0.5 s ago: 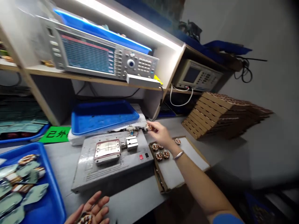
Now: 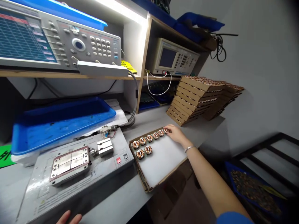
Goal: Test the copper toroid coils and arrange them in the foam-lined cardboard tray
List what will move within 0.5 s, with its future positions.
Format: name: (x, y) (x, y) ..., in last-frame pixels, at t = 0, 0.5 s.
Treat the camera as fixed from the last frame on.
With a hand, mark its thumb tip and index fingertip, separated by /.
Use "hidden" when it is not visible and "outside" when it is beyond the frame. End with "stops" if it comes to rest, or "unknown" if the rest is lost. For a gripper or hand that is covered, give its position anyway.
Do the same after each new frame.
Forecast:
right hand: (168, 132)/(163, 129) (164, 132)/(158, 124)

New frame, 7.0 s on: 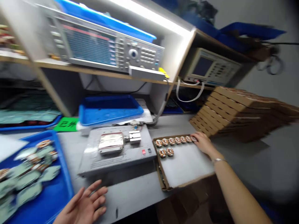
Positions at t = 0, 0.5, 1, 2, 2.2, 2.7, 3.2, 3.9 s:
copper toroid coil: hidden (4, 216) (4, 216) (4, 216) (4, 216) (4, 216) (4, 216) outside
left hand: (88, 187)/(100, 181) (16, 223)/(36, 203) outside outside outside outside outside outside
right hand: (196, 141)/(191, 136) (166, 143)/(158, 135) outside outside outside outside outside outside

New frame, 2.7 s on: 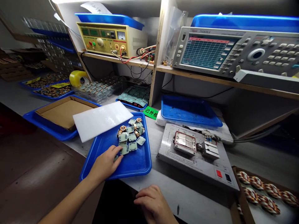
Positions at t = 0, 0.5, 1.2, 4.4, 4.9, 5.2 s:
copper toroid coil: (124, 149) (124, 149) (124, 146) outside (290, 212) (291, 213)
left hand: (122, 155)/(123, 149) (126, 153)/(119, 148) (126, 149)/(121, 153) unknown
right hand: (143, 204)/(135, 204) (143, 203)/(134, 204) (146, 202)/(134, 194) outside (295, 220)/(286, 202) (293, 219)/(283, 201)

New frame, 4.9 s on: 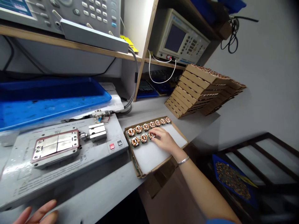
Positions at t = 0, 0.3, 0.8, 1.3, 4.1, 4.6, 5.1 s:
copper toroid coil: hidden hidden outside outside (159, 132) (157, 133) (157, 136)
right hand: (153, 138)/(148, 132) (152, 139)/(147, 133) (119, 170)/(111, 157) outside (159, 135)/(157, 126) (159, 136)/(154, 128) (158, 135)/(154, 127)

